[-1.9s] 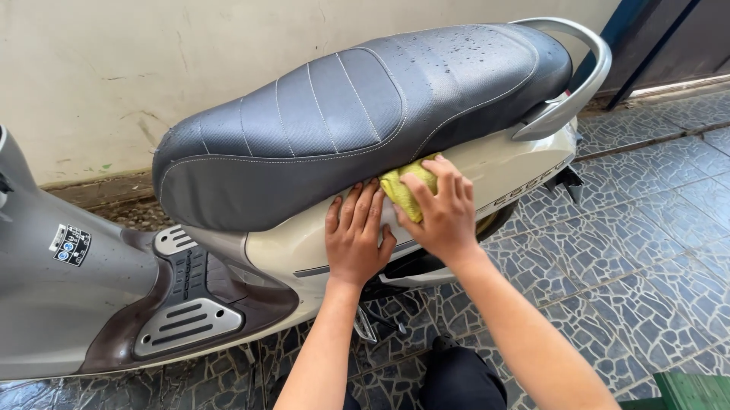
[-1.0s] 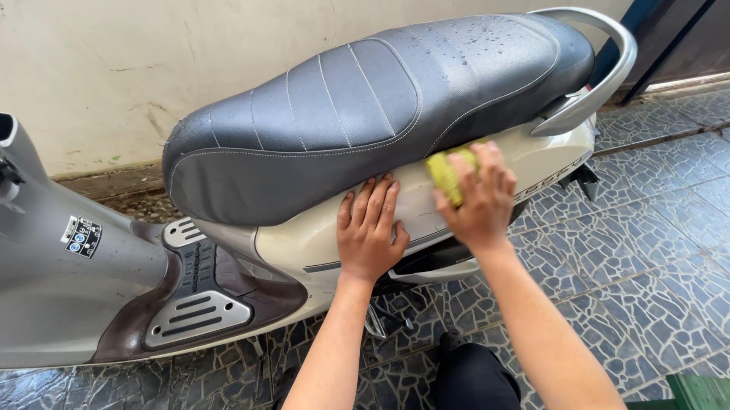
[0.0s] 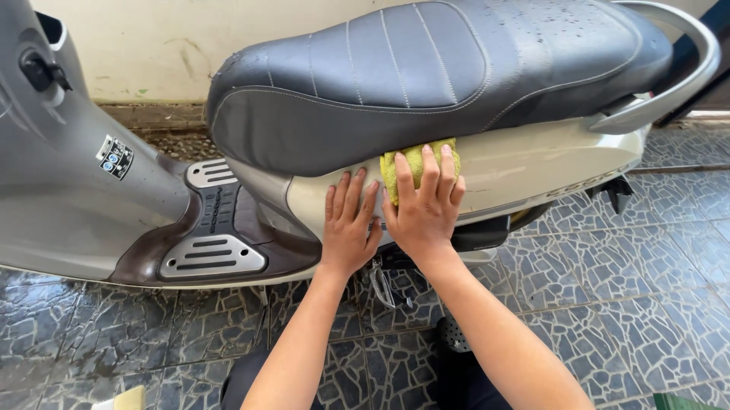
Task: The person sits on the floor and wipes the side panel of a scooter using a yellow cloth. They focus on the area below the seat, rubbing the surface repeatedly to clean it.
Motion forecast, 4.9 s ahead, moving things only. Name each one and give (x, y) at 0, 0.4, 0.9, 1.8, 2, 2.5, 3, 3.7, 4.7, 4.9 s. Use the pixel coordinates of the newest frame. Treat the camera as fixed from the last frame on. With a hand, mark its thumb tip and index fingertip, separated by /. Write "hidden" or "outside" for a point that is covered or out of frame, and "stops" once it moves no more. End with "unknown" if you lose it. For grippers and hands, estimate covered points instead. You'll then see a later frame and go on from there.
folded yellow cloth: (417, 170) (393, 177) (379, 185) (365, 194) (365, 201) (325, 206) (327, 206) (327, 204) (310, 201) (332, 203)
left hand: (376, 215)/(378, 179) (364, 218)/(356, 183) (367, 226)/(354, 191) (405, 200)/(364, 167) (393, 208)/(373, 179) (357, 211)/(331, 184) (357, 216)/(330, 190) (356, 215)/(331, 189) (337, 208)/(314, 186) (358, 214)/(337, 187)
right hand: (387, 187)/(399, 153) (372, 198)/(371, 159) (376, 207)/(370, 170) (402, 180)/(392, 172) (402, 175)/(387, 177) (359, 199)/(354, 176) stops

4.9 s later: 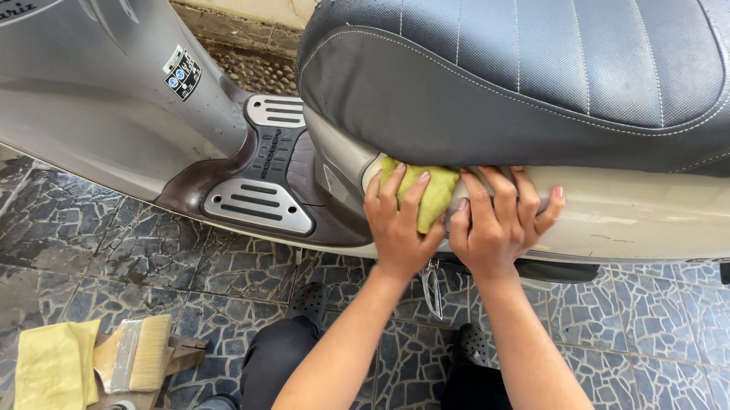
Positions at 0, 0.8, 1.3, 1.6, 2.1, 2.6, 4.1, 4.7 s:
folded yellow cloth: (417, 191) (413, 191) (414, 198) (377, 180) (383, 180) (405, 192) (391, 177) (419, 187)
left hand: (445, 213)/(431, 176) (435, 218)/(423, 170) (443, 227)/(424, 191) (407, 192)/(385, 160) (408, 196)/(390, 162) (429, 211)/(415, 183) (419, 194)/(394, 175) (456, 206)/(427, 176)

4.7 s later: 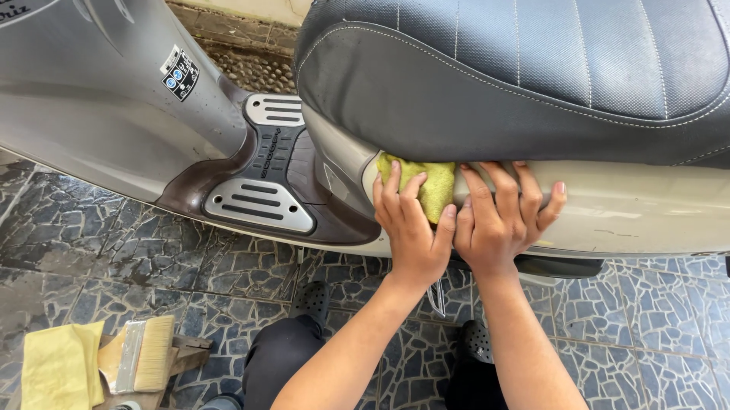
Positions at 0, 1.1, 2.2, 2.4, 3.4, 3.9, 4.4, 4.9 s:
folded yellow cloth: (419, 186) (390, 176) (398, 175) (419, 183) (416, 199) (410, 190) (413, 189) (420, 190)
left hand: (457, 205)/(427, 174) (417, 194)/(398, 168) (431, 194)/(408, 165) (454, 203)/(429, 167) (450, 221)/(430, 189) (436, 214)/(429, 179) (443, 213)/(432, 173) (450, 210)/(437, 171)

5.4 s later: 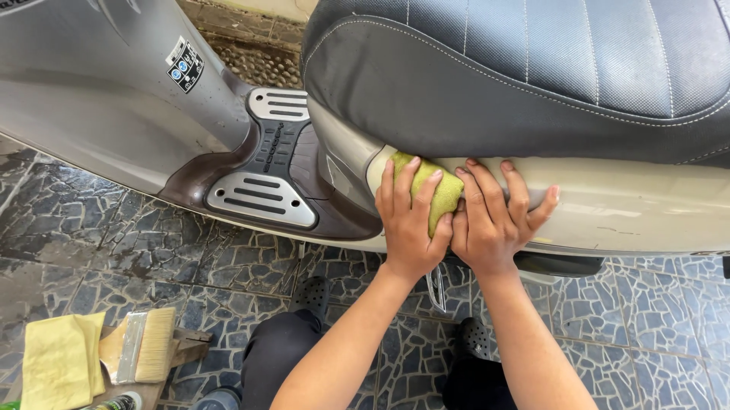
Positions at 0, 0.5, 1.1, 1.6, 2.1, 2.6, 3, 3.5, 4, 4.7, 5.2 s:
folded yellow cloth: (425, 189) (418, 186) (420, 189) (418, 188) (390, 181) (383, 181) (399, 183) (400, 185) (391, 183) (388, 174) (384, 172)
left hand: (454, 211)/(442, 172) (446, 207)/(433, 166) (447, 211)/(434, 170) (443, 212)/(431, 171) (414, 201)/(398, 163) (408, 198)/(391, 162) (422, 210)/(410, 171) (423, 207)/(412, 168) (416, 203)/(396, 164) (416, 188)/(396, 150) (412, 184)/(389, 147)

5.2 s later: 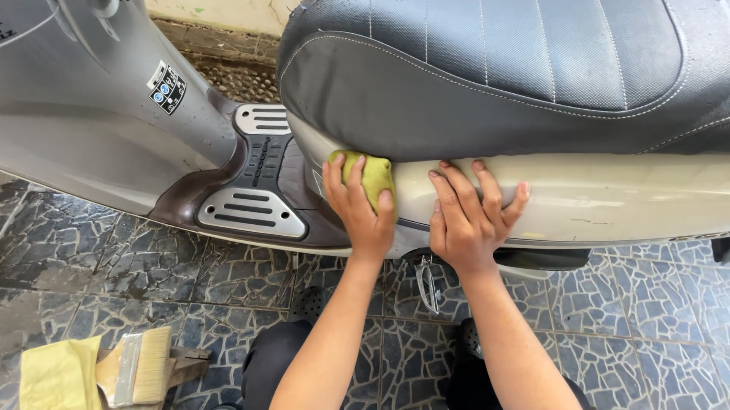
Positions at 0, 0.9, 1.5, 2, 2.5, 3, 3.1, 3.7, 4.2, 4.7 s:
folded yellow cloth: (363, 181) (360, 184) (361, 182) (366, 182) (386, 189) (381, 186) (361, 181) (372, 183) (361, 183) (379, 186)
left hand: (390, 191)/(366, 157) (389, 198)/(369, 164) (384, 190)/(360, 167) (390, 192)/(368, 168) (405, 202)/(387, 173) (406, 204)/(384, 170) (385, 190)/(361, 161) (395, 194)/(377, 165) (385, 195)/(361, 165) (406, 207)/(386, 168)

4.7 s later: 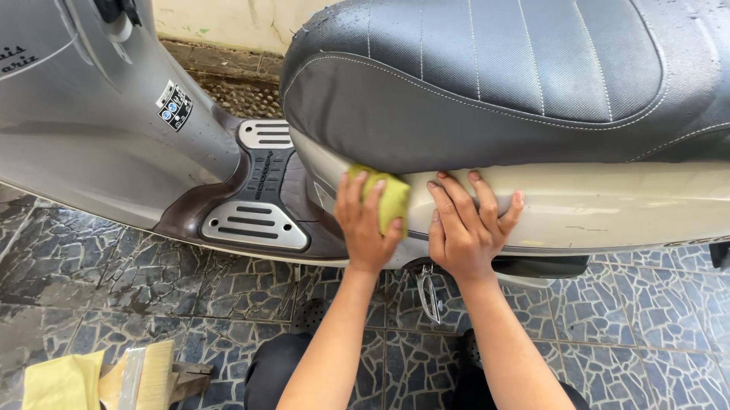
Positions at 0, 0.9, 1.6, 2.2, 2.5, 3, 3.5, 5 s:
folded yellow cloth: (378, 198) (383, 221) (381, 218) (369, 212) (367, 215) (364, 200) (380, 226) (369, 217)
left hand: (404, 218)/(384, 181) (410, 239)/(386, 210) (408, 233)/(387, 203) (393, 218)/(371, 190) (391, 222)/(362, 194) (389, 207)/(365, 176) (404, 228)/(367, 206) (395, 218)/(362, 192)
right hand: (439, 209)/(429, 181) (435, 209)/(416, 184) (429, 215)/(404, 184) (426, 217)/(401, 188) (418, 219)/(396, 192) (414, 221)/(400, 191) stops

